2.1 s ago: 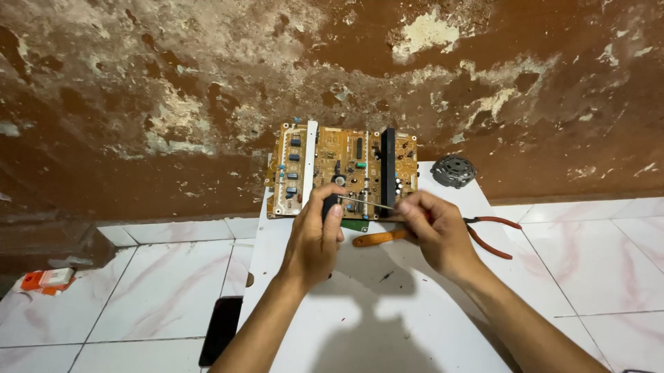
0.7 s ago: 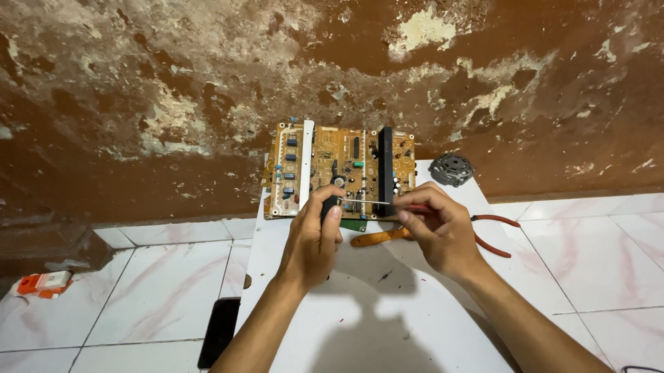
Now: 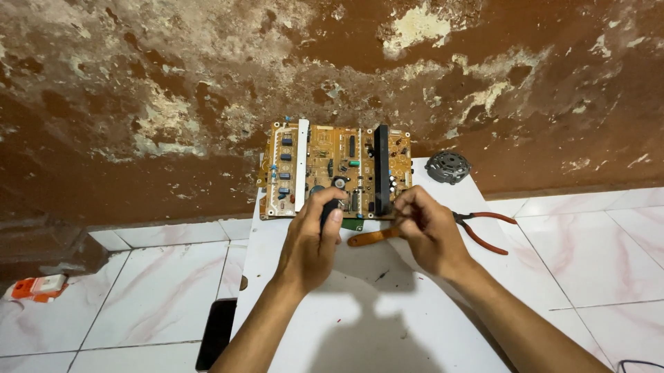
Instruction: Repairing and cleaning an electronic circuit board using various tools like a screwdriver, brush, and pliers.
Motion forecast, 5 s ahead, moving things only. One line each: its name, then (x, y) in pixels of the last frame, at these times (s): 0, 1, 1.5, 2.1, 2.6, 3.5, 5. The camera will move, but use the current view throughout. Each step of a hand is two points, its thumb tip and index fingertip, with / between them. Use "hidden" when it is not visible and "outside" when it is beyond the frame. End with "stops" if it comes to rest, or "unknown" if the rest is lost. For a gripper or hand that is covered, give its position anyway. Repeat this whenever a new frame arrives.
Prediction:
red-handled screwdriver: (392, 205) (372, 252) (393, 212) (394, 208) (392, 211) (386, 210) (393, 206)
black plastic speaker bracket: (328, 216) (311, 223) (318, 225) (319, 225) stops
left hand: (332, 209)/(346, 196) (300, 202)/(300, 183) (310, 207)/(305, 173) (307, 210)/(314, 175) (315, 214)/(323, 178) (317, 212)/(326, 179) (314, 209)/(326, 176)
right hand: (399, 220)/(391, 210) (357, 265)/(358, 252) (384, 216)/(376, 189) (391, 209)/(380, 197) (396, 212)/(385, 209) (382, 211)/(378, 204) (389, 213)/(391, 198)

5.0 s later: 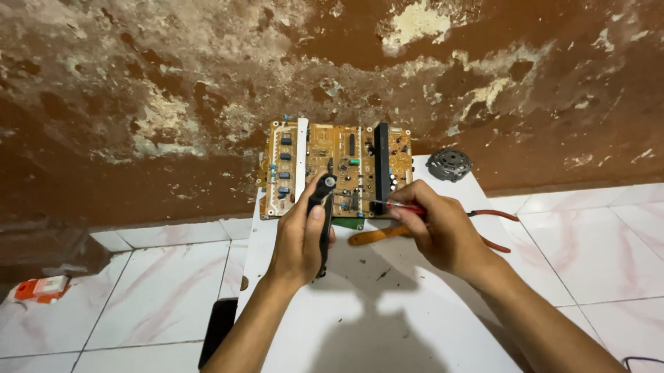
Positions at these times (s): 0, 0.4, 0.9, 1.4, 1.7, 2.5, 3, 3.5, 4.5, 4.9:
red-handled screwdriver: (394, 204) (390, 206) (392, 204) (388, 207) (386, 207) (390, 202) (394, 204) (403, 207) (403, 214) (400, 231)
black plastic speaker bracket: (324, 225) (321, 225) (326, 226) (324, 229) (325, 231) (325, 229) (327, 229) (332, 230) (356, 227) (337, 225)
oblong black speaker: (328, 226) (325, 226) (329, 227) (328, 229) (328, 231) (328, 229) (330, 229) (335, 230) (360, 228) (340, 226)
left hand: (315, 209)/(326, 175) (309, 210)/(319, 177) (314, 210)/(326, 179) (310, 209)/(325, 176) (311, 207)/(325, 175) (312, 207)/(324, 177) (314, 207)/(326, 174) (325, 218)/(334, 182) (362, 234)/(362, 189) (332, 219)/(334, 182)
right hand: (390, 212)/(392, 197) (388, 213)/(392, 202) (392, 209)/(387, 195) (389, 215)/(386, 201) (390, 206)/(391, 212) (381, 217)/(388, 181) (389, 207)/(386, 198) (398, 212)/(401, 198) (378, 216)/(374, 222) (361, 236)/(358, 231)

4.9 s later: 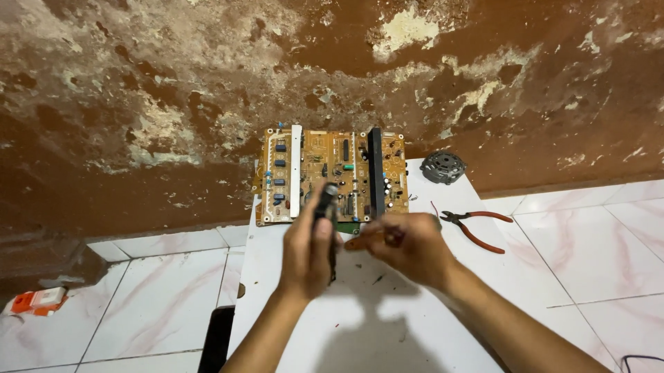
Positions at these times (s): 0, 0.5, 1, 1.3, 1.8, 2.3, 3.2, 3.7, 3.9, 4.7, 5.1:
red-handled screwdriver: (393, 234) (377, 237) (357, 256) (354, 257) (354, 258) (347, 262) (355, 252) stops
black plastic speaker bracket: (331, 230) (300, 226) (285, 225) stops
oblong black speaker: (334, 231) (304, 226) (288, 225) stops
left hand: (325, 224)/(327, 188) (288, 204)/(282, 173) (263, 203)/(262, 177) (264, 202)/(262, 176) (264, 202)/(261, 177) (271, 203)/(266, 177) (266, 200)/(265, 179) stops
right hand: (356, 241)/(352, 236) (386, 248)/(379, 239) (358, 257)/(344, 251) (351, 260)/(341, 254) (352, 257)/(341, 256) (350, 260)/(348, 265) (349, 261)/(347, 253) (349, 254)/(352, 250) (353, 248)/(353, 245) (351, 259)/(349, 251) (355, 262)/(352, 255)

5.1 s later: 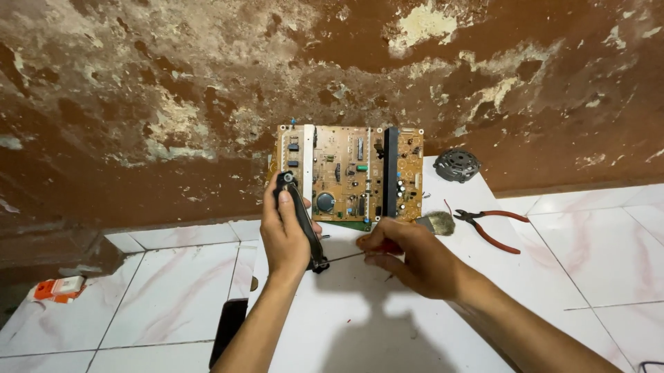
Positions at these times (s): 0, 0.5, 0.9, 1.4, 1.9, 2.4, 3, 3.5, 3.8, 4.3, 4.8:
red-handled screwdriver: (373, 251) (372, 247) (372, 248) (374, 257) (364, 270) (367, 276) (382, 245) (376, 231) (371, 240) (370, 247) (366, 249)
black plastic speaker bracket: (303, 223) (303, 222) (302, 223) (303, 223) (319, 226) (321, 228) (315, 224) (296, 215) stops
oblong black speaker: (306, 223) (306, 222) (305, 223) (306, 223) (324, 226) (325, 228) (318, 225) (297, 218) stops
left hand: (280, 195)/(279, 177) (282, 196)/(281, 176) (281, 196)/(279, 178) (281, 197)/(280, 178) (301, 202)/(298, 179) (303, 201)/(300, 180) (295, 199)/(297, 176) (268, 196)/(291, 184) (269, 196)/(280, 177) (270, 196)/(275, 172) (270, 194)/(273, 169)
right hand: (369, 259)/(366, 252) (363, 268)/(353, 235) (365, 270)/(357, 240) (375, 261)/(365, 255) (344, 276)/(337, 269) (349, 275)/(340, 274) (375, 244)/(366, 244) (384, 239)/(373, 237) (371, 238)/(361, 235) (369, 250)/(359, 243) (367, 249)/(365, 251)

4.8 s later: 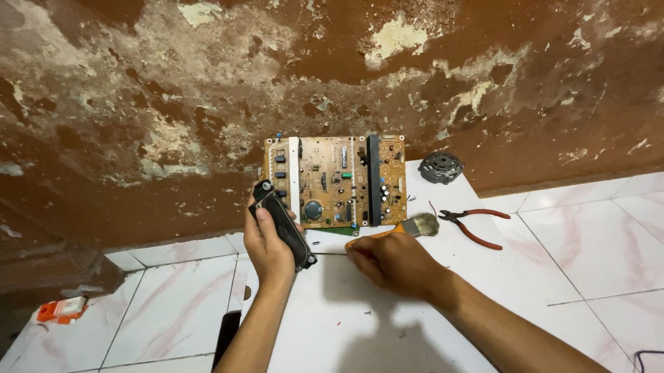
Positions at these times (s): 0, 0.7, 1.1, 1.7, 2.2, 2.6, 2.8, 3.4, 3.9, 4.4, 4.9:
red-handled screwdriver: (353, 254) (345, 253) (348, 253) (349, 254) (359, 250) (356, 249) (357, 246) (356, 245) (354, 245) (354, 270) (355, 284)
black plastic speaker bracket: (283, 226) (286, 226) (286, 226) (287, 227) (284, 229) (286, 228) (292, 227) (290, 228) (291, 228) (308, 235) (303, 233)
oblong black speaker: (284, 228) (288, 228) (288, 228) (288, 229) (285, 230) (287, 230) (293, 229) (291, 230) (291, 230) (310, 237) (305, 235)
left hand: (257, 206)/(260, 182) (262, 207)/(265, 183) (263, 208)/(265, 185) (261, 209)/(265, 187) (257, 211)/(260, 190) (260, 212)/(265, 191) (265, 213)/(273, 192) (264, 213)/(271, 194) (265, 212)/(270, 191) (279, 221)/(290, 197) (274, 220)/(283, 201)
right hand: (354, 254)/(353, 256) (352, 253)/(357, 251) (347, 257)/(355, 252) (348, 256)/(351, 259) (348, 256)/(350, 247) (348, 254)/(353, 252) (350, 259)/(355, 236) (361, 248)/(355, 247) (362, 244)/(355, 246) (347, 267)/(339, 257) (347, 261)/(342, 255)

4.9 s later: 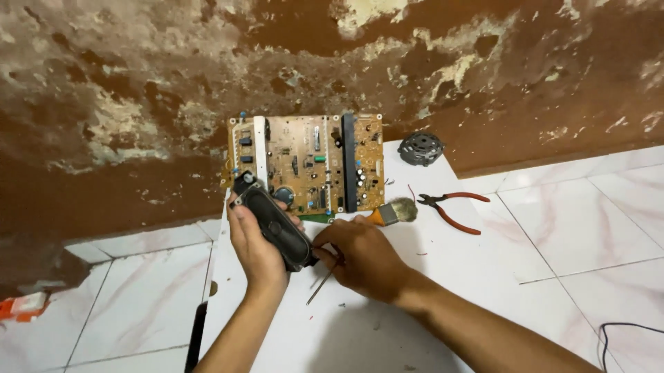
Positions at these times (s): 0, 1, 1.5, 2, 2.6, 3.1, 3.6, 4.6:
red-handled screwdriver: (328, 276) (327, 293) (327, 287) (329, 276) hidden hidden hidden (416, 260)
black plastic speaker bracket: (272, 223) (273, 223) (272, 223) (288, 219) (267, 224) (272, 251) (305, 304) (305, 304)
oblong black speaker: (274, 225) (277, 224) (276, 224) (303, 222) (336, 197) (344, 198) (310, 218) (278, 221)
left hand: (238, 210)/(249, 188) (240, 205)/(253, 183) (242, 205)/(253, 183) (287, 216)/(290, 184) (239, 198)/(261, 203) (256, 198)/(239, 176) (299, 221)/(313, 221) (242, 204)/(281, 214)
right hand: (319, 252)/(315, 246) (315, 255)/(312, 257) (321, 251)/(312, 244) (308, 262)/(301, 212) (335, 225)/(325, 200) (358, 212)/(346, 229) (315, 257)/(314, 215) (374, 233)/(371, 221)

